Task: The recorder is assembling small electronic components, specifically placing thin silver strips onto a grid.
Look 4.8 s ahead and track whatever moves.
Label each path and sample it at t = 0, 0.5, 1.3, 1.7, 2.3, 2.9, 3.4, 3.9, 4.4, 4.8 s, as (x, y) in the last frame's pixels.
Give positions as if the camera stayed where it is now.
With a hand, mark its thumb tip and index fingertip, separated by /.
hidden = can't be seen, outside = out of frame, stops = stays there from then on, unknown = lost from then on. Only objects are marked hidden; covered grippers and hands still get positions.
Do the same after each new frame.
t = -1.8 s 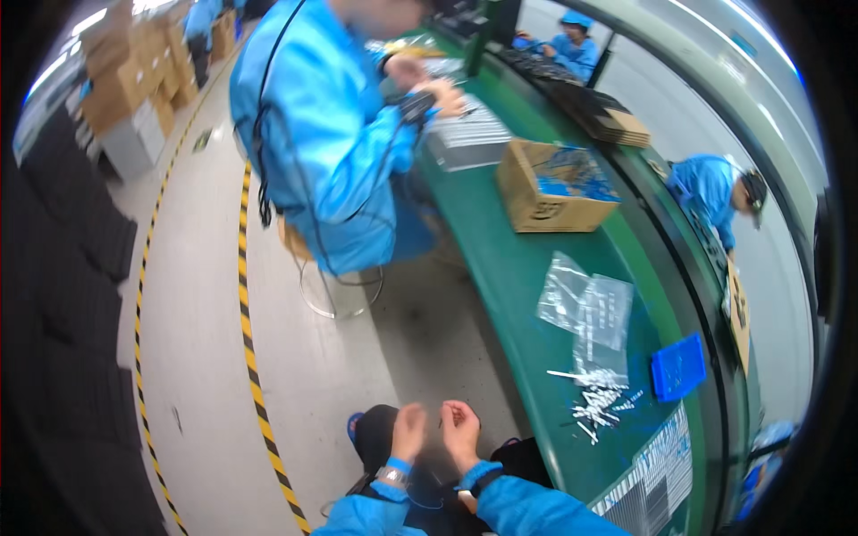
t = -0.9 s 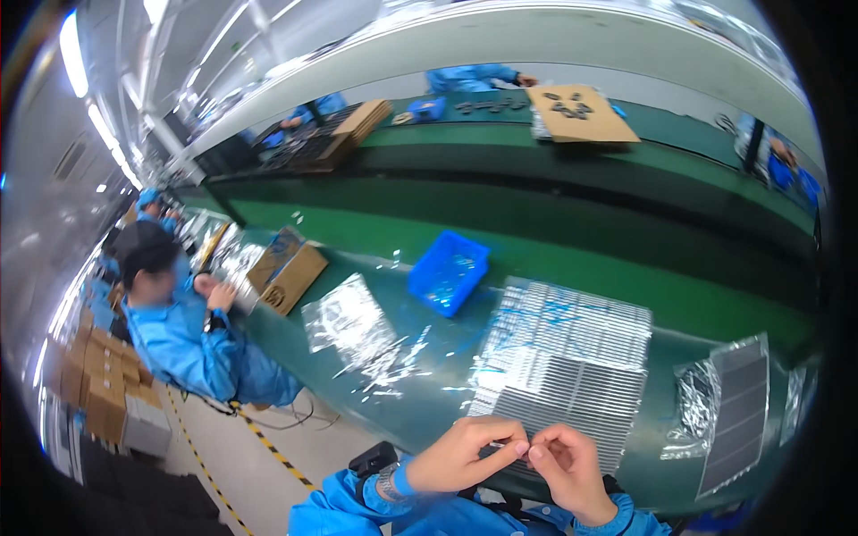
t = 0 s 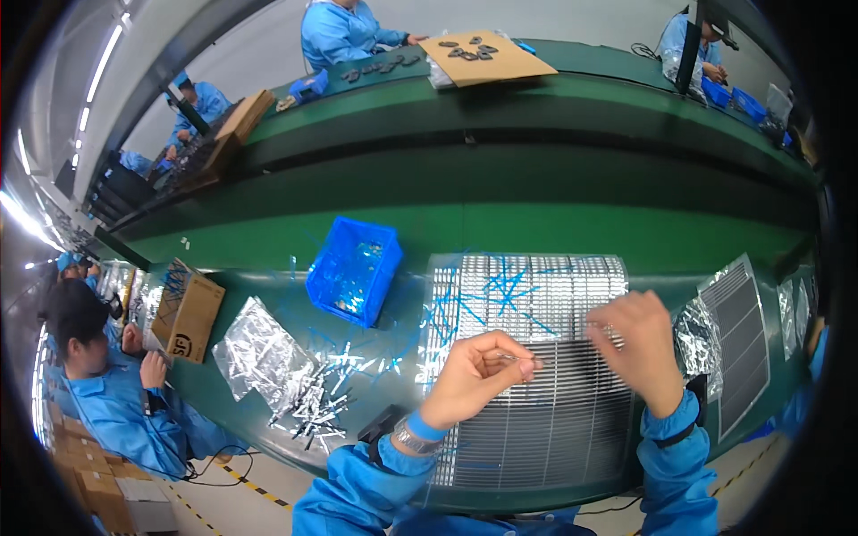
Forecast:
thin silver strip: (516, 360) (520, 375) (537, 378) (538, 377) (543, 383) (555, 400) (522, 374) (529, 373) (551, 331) (549, 336)
left hand: (528, 366)/(526, 360) (534, 379)/(536, 374) (535, 382)/(532, 377) (534, 379)/(528, 371) (537, 384)/(533, 377) (537, 401)/(536, 397) (502, 377)/(504, 377) (510, 376)/(511, 378) (314, 420)/(318, 394) (352, 319)/(351, 289)
right hand: (596, 330)/(596, 321) (624, 331)/(609, 328) (541, 384)/(543, 377) (546, 381)/(545, 371) (548, 386)/(549, 379) (549, 389)/(547, 384) (536, 379)/(536, 362) (543, 375)/(542, 364) (573, 333)/(574, 329) (571, 337)/(574, 333)

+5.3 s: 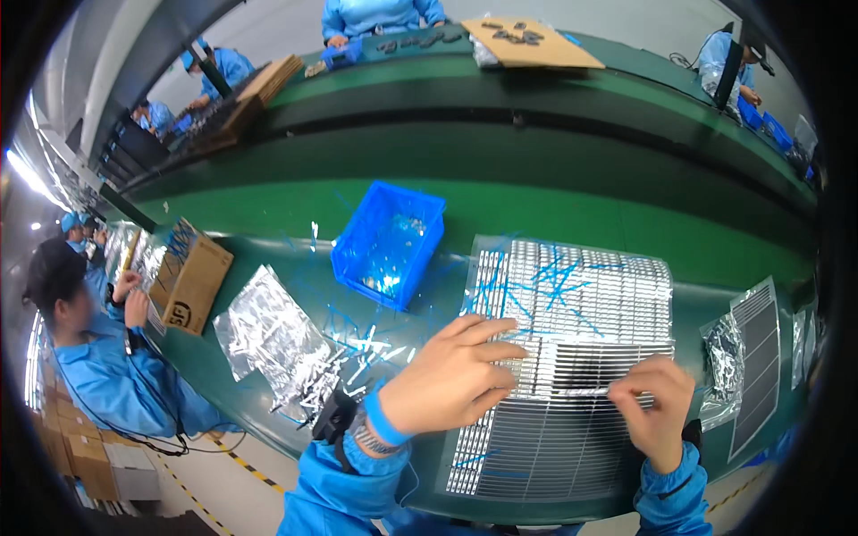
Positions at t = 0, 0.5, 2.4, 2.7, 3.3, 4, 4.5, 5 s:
thin silver strip: (581, 393) (527, 411) (525, 409) (527, 409) (528, 410) (540, 406) (530, 404) hidden
left hand: (509, 397)/(511, 391) (485, 419)/(485, 410) (489, 422)/(488, 415) (496, 424)/(506, 409) (504, 429)/(515, 413) (497, 424)/(524, 411) (504, 431)/(531, 407) (486, 423)/(491, 396)
right hand: (610, 392)/(619, 389) (561, 426)/(571, 420) (557, 428)/(563, 418) (555, 427)/(560, 418) (551, 426)/(556, 417) (562, 410)/(569, 398) (550, 408)/(567, 390) (573, 404)/(579, 388)

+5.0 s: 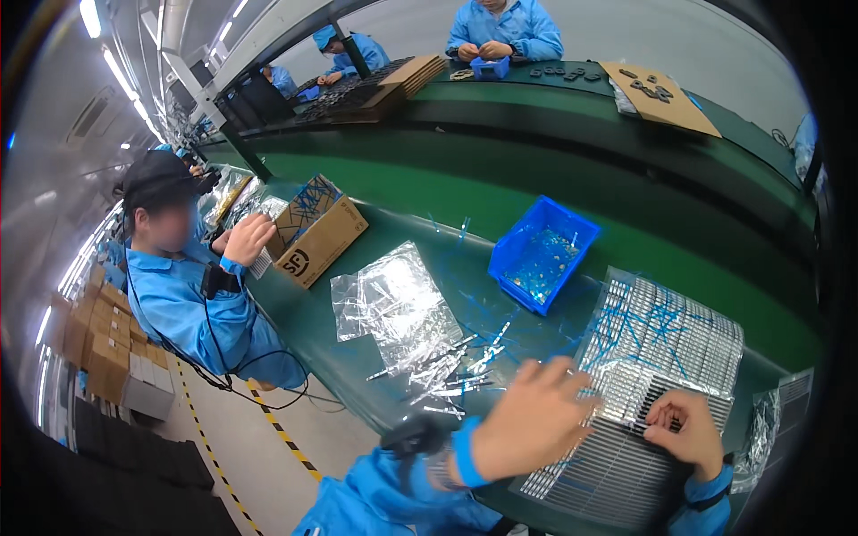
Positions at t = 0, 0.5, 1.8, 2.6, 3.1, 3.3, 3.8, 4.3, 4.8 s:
thin silver strip: hidden (441, 407) (426, 409) (419, 464) (687, 383) (673, 375) (663, 409) (665, 410) (677, 422)
left hand: (581, 428)/(593, 404) (424, 412)/(428, 403) (438, 459)/(435, 429) (433, 478)/(435, 472) (682, 392)/(690, 382) (657, 397)/(677, 367) (659, 407)/(662, 395) (665, 408)/(663, 400) (664, 418)/(664, 413)
right hand: (645, 433)/(654, 419) (664, 409)/(672, 394) (651, 415)/(658, 404) (650, 412)/(658, 402) (698, 389)/(680, 390) (677, 391)/(677, 388) (665, 408)/(669, 403) stops

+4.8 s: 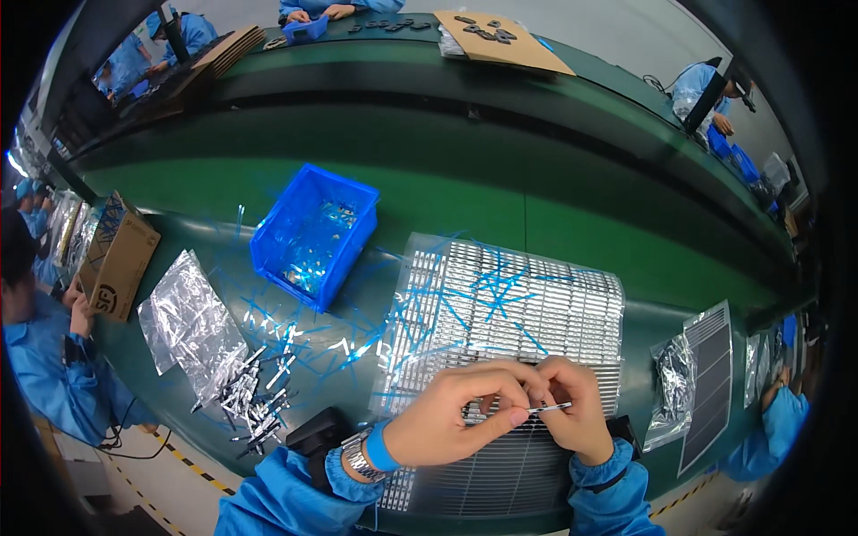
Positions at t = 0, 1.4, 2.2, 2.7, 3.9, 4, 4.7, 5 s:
thin silver strip: (547, 409) (537, 358) (458, 426) stops
left hand: (523, 416)/(521, 409) (393, 300)/(391, 249) (419, 425)/(428, 412) (420, 442)/(425, 428) (423, 447)/(426, 432) (423, 447)/(426, 432) (421, 450)/(443, 432) (423, 449)/(452, 431)
right hand: (529, 393)/(528, 389) (554, 360)/(559, 357) (492, 432)/(502, 429) (495, 440)/(506, 437) (504, 438)/(507, 436) (503, 438)/(507, 436) (494, 439)/(498, 435) (489, 441)/(493, 435)

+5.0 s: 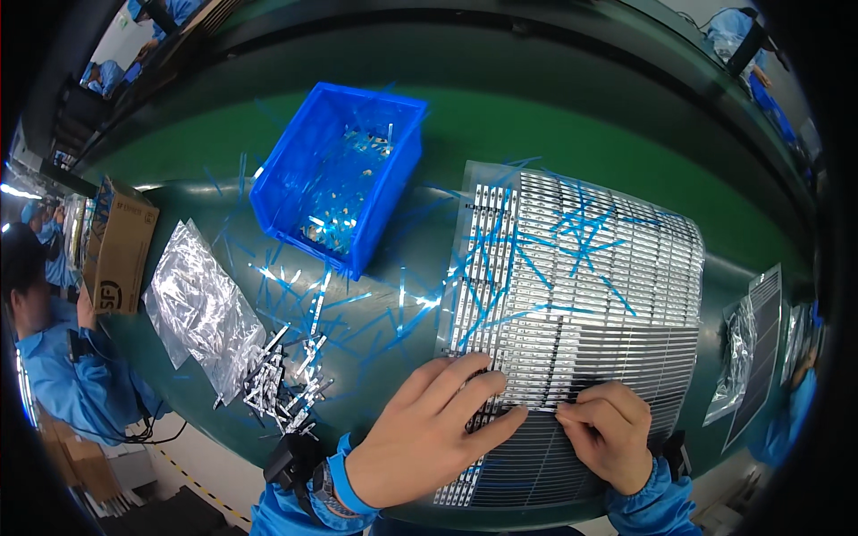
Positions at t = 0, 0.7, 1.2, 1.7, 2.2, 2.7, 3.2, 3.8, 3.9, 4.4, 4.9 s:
thin silver strip: hidden hidden hidden (285, 437) (275, 430) (280, 437) (256, 457) (620, 355) (613, 349) (605, 371) (601, 373)
left hand: (487, 437)/(522, 415) (489, 430)/(532, 409) (496, 463)/(534, 430) (284, 447)/(275, 443) (274, 437)/(270, 438) (283, 444)/(277, 440) (248, 459)/(248, 459) (587, 367)/(611, 357) (592, 357)/(612, 352) (599, 380)/(595, 365) (594, 381)/(591, 373)
right hand: (558, 419)/(565, 414) (562, 406)/(574, 394) (560, 393)/(585, 377) (566, 389)/(591, 379) (561, 389)/(585, 383) (558, 395)/(579, 388) (553, 399)/(572, 389) (647, 344)/(607, 373) (640, 342)/(601, 367) (600, 378)/(603, 370) (610, 367)/(608, 366)

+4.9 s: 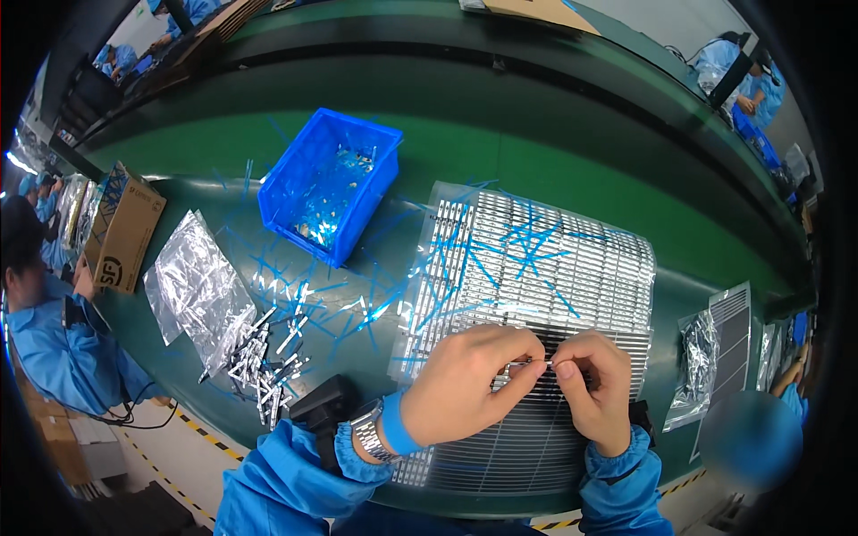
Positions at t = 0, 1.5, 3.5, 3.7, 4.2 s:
thin silver strip: (547, 364) (561, 380) (553, 353) (539, 358) (540, 358)
left hand: (539, 370)/(536, 362) (532, 393)/(530, 390) (470, 330)/(471, 295) (515, 362)/(499, 358) (506, 347)/(494, 356)
right hand: (556, 361)/(555, 360) (561, 369)/(557, 362) (564, 353)/(573, 350) stops

